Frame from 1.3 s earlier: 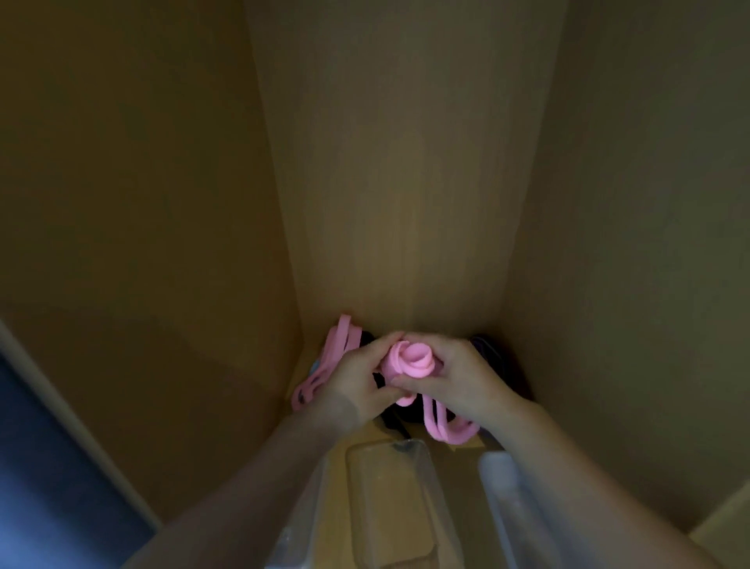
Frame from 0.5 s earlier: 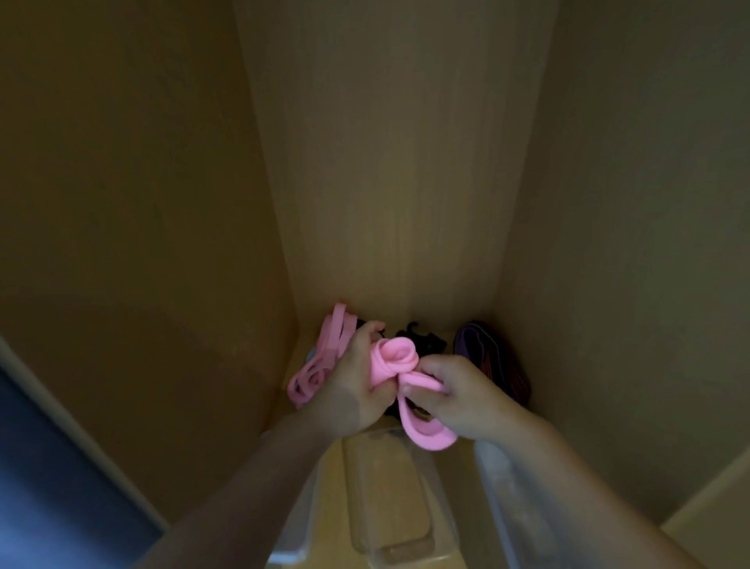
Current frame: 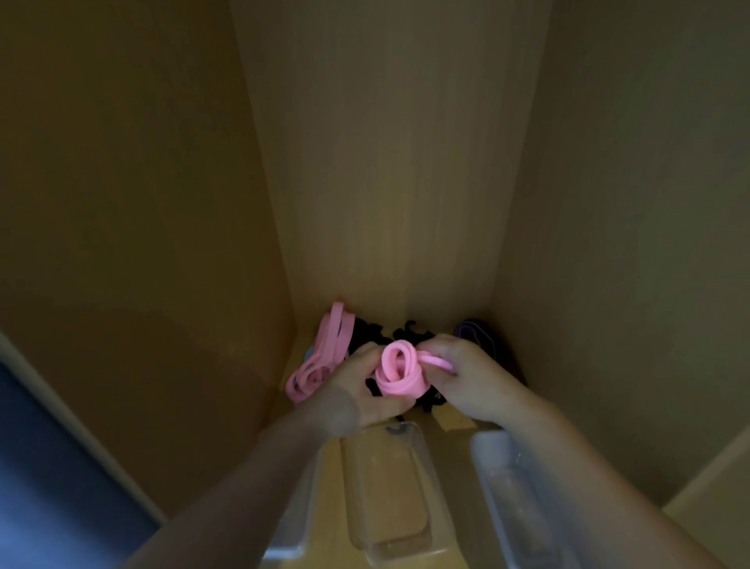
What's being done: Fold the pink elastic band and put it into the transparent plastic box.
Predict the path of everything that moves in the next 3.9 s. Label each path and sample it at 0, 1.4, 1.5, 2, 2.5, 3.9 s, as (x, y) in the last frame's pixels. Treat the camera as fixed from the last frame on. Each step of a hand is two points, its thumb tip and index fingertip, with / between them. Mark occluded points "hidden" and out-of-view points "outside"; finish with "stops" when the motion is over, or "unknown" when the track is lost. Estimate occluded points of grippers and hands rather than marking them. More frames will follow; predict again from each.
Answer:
pink elastic band: (402, 370) (399, 333) (399, 337) (381, 365) (386, 444) (394, 486)
transparent plastic lid: (292, 510) (292, 510) (292, 510) (292, 510) (292, 510) (262, 496)
left hand: (413, 405)/(406, 363) (396, 330)/(407, 320) (398, 338)/(408, 325) (390, 379)/(394, 361) (390, 472)/(378, 435) outside
right hand: (418, 362)/(403, 366) (426, 353)/(414, 318) (428, 355)/(417, 323) (395, 376)/(391, 362) (400, 460)/(392, 433) (274, 557)/(278, 525)

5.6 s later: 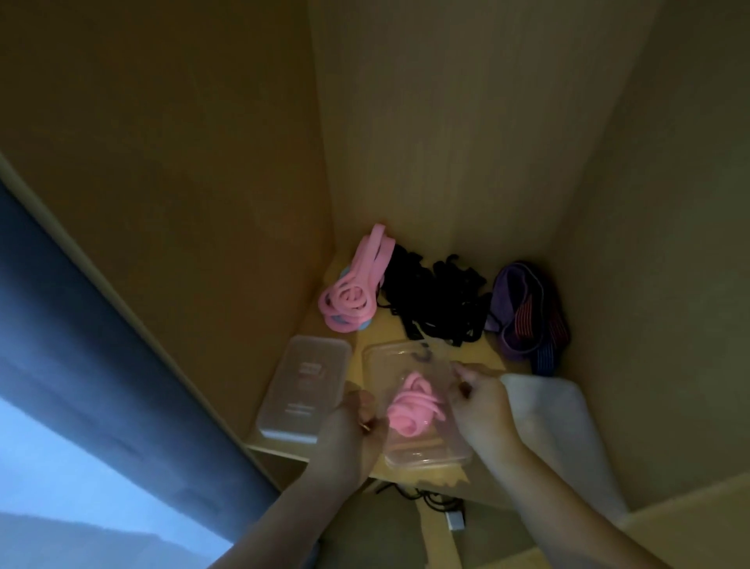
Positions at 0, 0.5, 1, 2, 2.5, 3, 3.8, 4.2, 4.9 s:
pink elastic band: (415, 406) (415, 406) (415, 406) (393, 390) (384, 388) (382, 386) hidden hidden (378, 402)
transparent plastic box: (415, 409) (415, 409) (415, 409) (383, 394) (376, 390) (369, 390) stops
transparent plastic lid: (415, 400) (411, 401) (398, 399) (383, 387) (377, 385) (369, 384) stops
transparent plastic box: (562, 440) (562, 440) (562, 440) (562, 440) (562, 440) (562, 440) (549, 420) (555, 411) (494, 363)
stack of translucent plastic boxes: (560, 446) (560, 446) (560, 446) (560, 446) (560, 446) (560, 446) (550, 427) (554, 418) (549, 409)
left hand: (383, 417)/(381, 402) (377, 416)/(391, 389) (384, 394)/(367, 350) (376, 369)/(383, 336) (365, 369)/(369, 347) (374, 369)/(379, 349) (407, 388)/(410, 351) (411, 388)/(412, 350) (458, 325)/(464, 315)
right hand: (447, 386)/(445, 362) (436, 387)/(433, 376) (425, 396)/(422, 377) (373, 435)/(410, 346) (362, 424)/(399, 347) (460, 396)/(486, 351) (504, 415)/(506, 432) (513, 405)/(513, 412) (451, 415)/(467, 428)

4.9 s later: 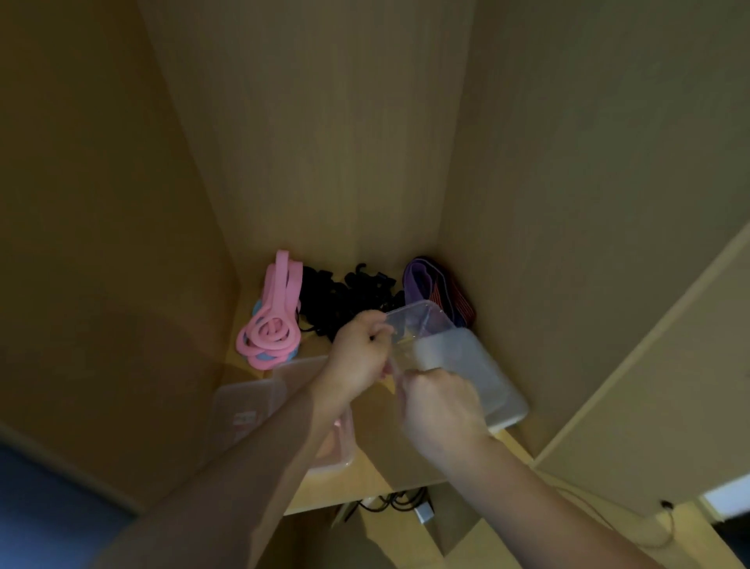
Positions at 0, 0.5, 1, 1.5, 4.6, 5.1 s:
pink elastic band: (274, 311) (274, 311) (274, 311) (274, 311) (269, 275) (268, 227)
transparent plastic box: (424, 352) (404, 404) (397, 409) (393, 415) (352, 331) (352, 331)
left hand: (384, 327)/(387, 317) (351, 359)/(360, 348) (354, 369)/(360, 366) (319, 362)/(325, 357) unknown
right hand: (400, 412)/(418, 418) (422, 370)/(417, 356) (421, 379)/(423, 377) (384, 396)/(380, 377) (275, 235)/(267, 240) (279, 177)/(279, 171)

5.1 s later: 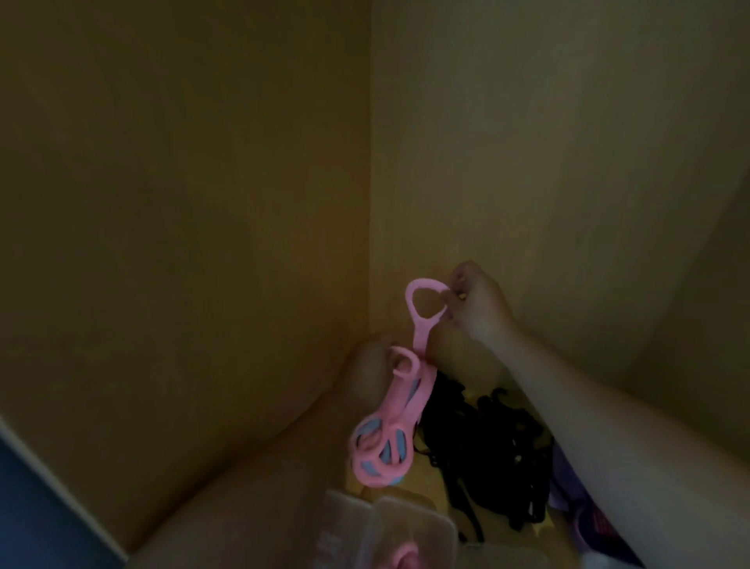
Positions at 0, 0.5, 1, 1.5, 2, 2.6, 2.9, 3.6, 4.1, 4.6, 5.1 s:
pink elastic band: (420, 338) (424, 311) (413, 272) (431, 230) (528, 277) (669, 361) (633, 404) (615, 384) (631, 374) (683, 425) (684, 400)
left hand: (401, 352)/(410, 353) (414, 260)/(421, 259) (388, 221)/(387, 202) (402, 146)/(396, 146) (493, 120)/(540, 110) (636, 219)/(643, 202) (625, 239)/(641, 240) (601, 247)/(616, 241) (574, 230)/(583, 216) (628, 308)/(639, 282) (626, 314)/(626, 279)
right hand: (446, 291)/(448, 288) (432, 266)/(438, 256) (437, 193)/(434, 184) (459, 106)/(458, 80) (579, 95)/(573, 42) (708, 112)/(725, 58) (726, 154)/(710, 91) (631, 257)/(598, 235) (645, 253)/(562, 282) (641, 229)/(601, 297) (623, 287)/(593, 309)

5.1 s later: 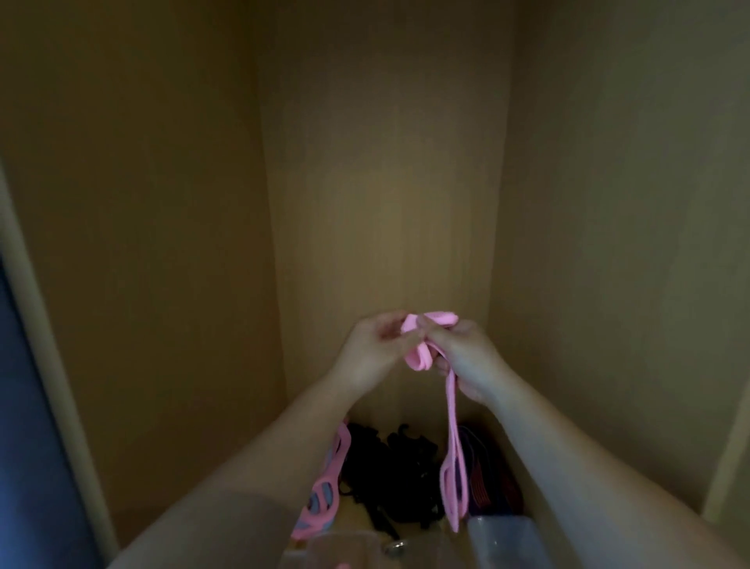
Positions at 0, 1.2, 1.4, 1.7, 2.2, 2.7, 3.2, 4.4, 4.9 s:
pink elastic band: (443, 364) (440, 373) (434, 367) (430, 372) (430, 371) (433, 381) (436, 387) (445, 396) (438, 396)
left hand: (419, 330)/(419, 313) (421, 369)/(416, 356) (416, 355)/(417, 344) (427, 371)/(433, 363) (426, 364)/(400, 354) (435, 390)/(433, 362) (428, 389)/(419, 365) (439, 396)/(421, 350) (423, 386)/(426, 379)
right hand: (418, 317)/(408, 331) (415, 355)/(422, 366) (425, 367)/(433, 375) (419, 370)/(427, 384) (411, 353)/(421, 371) (420, 378)/(422, 368) (411, 364)/(425, 383) (422, 376)/(426, 392) (425, 371)/(429, 401)

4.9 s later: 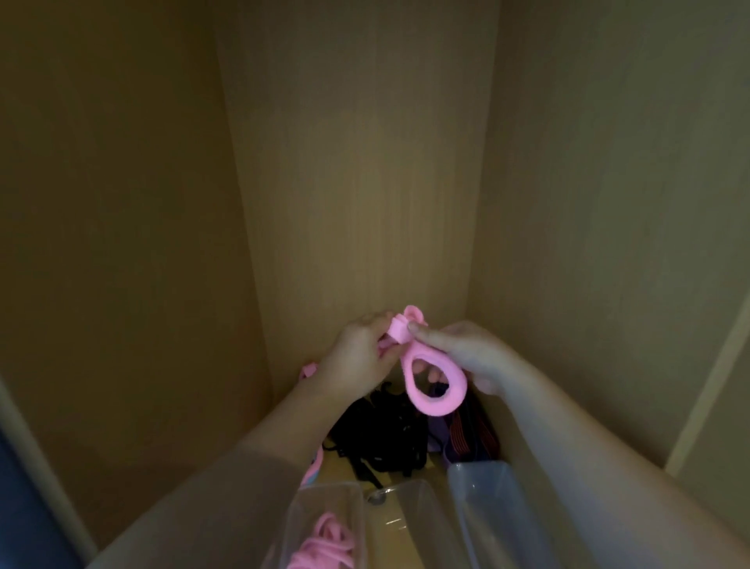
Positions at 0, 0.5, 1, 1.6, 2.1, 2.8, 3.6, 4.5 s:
pink elastic band: (418, 352) (419, 361) (410, 362) (401, 327) (419, 323) (412, 340) (400, 390) (409, 524)
left hand: (403, 343)/(406, 335) (413, 364)/(422, 337) (413, 362)/(404, 358) (392, 316)/(401, 322) (411, 319)/(409, 319) (405, 329)/(410, 331) (391, 376)/(395, 384) (400, 520)/(392, 521)
right hand: (404, 327)/(409, 358) (412, 364)/(420, 366) (434, 375)/(416, 351) (399, 351)/(394, 322) (439, 333)/(431, 306) (432, 348)/(432, 329) (417, 394)/(415, 386) (402, 545)/(397, 511)

